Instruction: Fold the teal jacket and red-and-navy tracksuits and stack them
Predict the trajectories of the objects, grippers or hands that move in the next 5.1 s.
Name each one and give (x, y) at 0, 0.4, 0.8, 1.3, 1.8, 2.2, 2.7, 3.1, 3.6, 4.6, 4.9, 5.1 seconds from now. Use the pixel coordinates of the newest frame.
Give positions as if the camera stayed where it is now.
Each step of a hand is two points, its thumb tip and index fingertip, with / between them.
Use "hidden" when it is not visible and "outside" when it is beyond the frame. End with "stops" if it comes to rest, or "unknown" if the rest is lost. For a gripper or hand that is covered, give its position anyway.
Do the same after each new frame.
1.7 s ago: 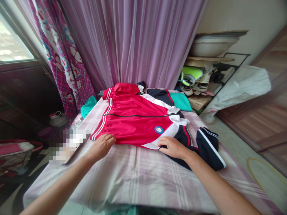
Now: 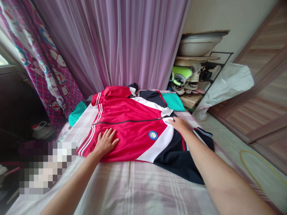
left hand: (117, 138)/(116, 130) (120, 138)/(119, 130) (109, 131)/(107, 126) (103, 127)/(99, 127) (107, 124)/(106, 120) (108, 125)/(106, 120) (108, 123)/(106, 119) (108, 122)/(105, 118) (108, 138)/(107, 132) (109, 137)/(108, 131) (110, 138)/(108, 131) (106, 135)/(106, 129)
right hand: (170, 119)/(173, 119) (174, 118)/(176, 116) (175, 120)/(179, 113) (161, 121)/(161, 123) (141, 101)/(141, 96) (139, 101)/(139, 98) (134, 113)/(134, 108) (163, 134)/(161, 127) (183, 137)/(184, 140) (179, 159)/(189, 166) (165, 134)/(163, 130) (165, 138)/(164, 131)

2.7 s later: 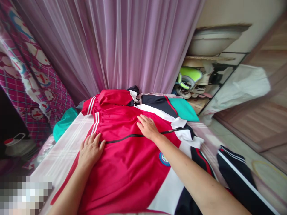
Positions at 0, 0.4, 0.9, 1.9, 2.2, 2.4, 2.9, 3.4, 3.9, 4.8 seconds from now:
red, white and navy zip-up track jacket: (143, 145) (145, 145) (146, 146) (149, 151) (148, 148) (147, 148) (146, 152) stops
left hand: (103, 141)/(100, 134) (103, 140)/(99, 133) (103, 165)/(102, 153) (105, 165)/(102, 153) (105, 166)/(103, 154) (99, 162)/(99, 151) (77, 175)/(75, 168) (76, 181)/(68, 185) (65, 182)/(63, 182) (115, 195)/(109, 164)
right hand: (138, 126)/(137, 119) (178, 157)/(174, 146) (207, 163)/(207, 165) (217, 211)/outside (185, 162)/(179, 152) (181, 163)/(178, 151) (180, 174)/(174, 170) (148, 209)/(147, 208) outside (152, 166)/(148, 152)

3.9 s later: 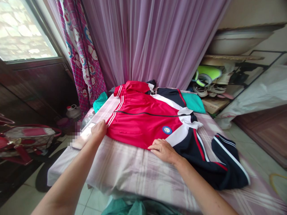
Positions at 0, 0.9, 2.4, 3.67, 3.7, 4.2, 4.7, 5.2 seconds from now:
left hand: (107, 125)/(105, 125) (132, 138)/(129, 125) (124, 130)/(126, 129) (127, 128)/(126, 128) (128, 127)/(128, 125) (130, 130)/(130, 121) stops
right hand: (151, 150)/(147, 150) (157, 129)/(156, 122) (162, 133)/(162, 127) (138, 133)/(138, 127) (138, 133)/(138, 126) (159, 124)/(161, 119) (190, 121)/(194, 118) (189, 123)/(190, 120)

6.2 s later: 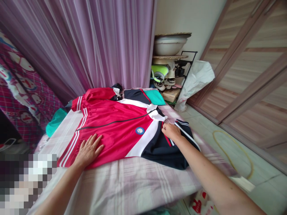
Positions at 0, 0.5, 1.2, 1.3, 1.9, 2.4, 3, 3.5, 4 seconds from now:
left hand: (102, 145)/(101, 136) (101, 145)/(101, 136) (114, 146)/(116, 141) (125, 150)/(128, 146) (140, 159)/(142, 152) (139, 154)/(140, 152) (139, 154)/(140, 154) (140, 159)/(141, 159) (140, 159)/(141, 159)
right hand: (163, 128)/(163, 129) (167, 130)/(167, 129) (168, 141)/(172, 143) (172, 143)/(173, 145) (189, 111)/(186, 109) (165, 120)/(167, 120) (171, 136)/(172, 140) (153, 122)/(157, 120) (181, 134)/(180, 133)

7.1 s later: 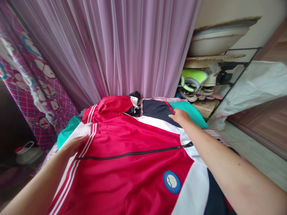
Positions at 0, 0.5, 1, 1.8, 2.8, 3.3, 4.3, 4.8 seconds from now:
red, white and navy zip-up track jacket: (143, 162) (144, 163) (144, 160) (146, 159) (145, 165) (145, 168) (150, 166) (149, 171)
right hand: (170, 113)/(175, 111) (167, 108)/(172, 107) (165, 111)/(169, 103) (177, 151)/(175, 141) (175, 189)/(171, 170) (198, 178)/(195, 168) (216, 168)/(212, 163) (184, 189)/(180, 187)

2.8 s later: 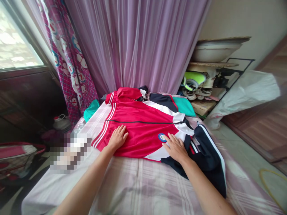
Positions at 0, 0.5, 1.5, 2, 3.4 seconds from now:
left hand: (126, 133)/(125, 126) (103, 133)/(102, 131) (104, 132)/(100, 136) (122, 138)/(122, 139) (124, 137)/(123, 129)
right hand: (164, 143)/(163, 135) (179, 139)/(179, 136) (192, 136)/(191, 135) (169, 139)/(167, 140) (157, 149)/(155, 138)

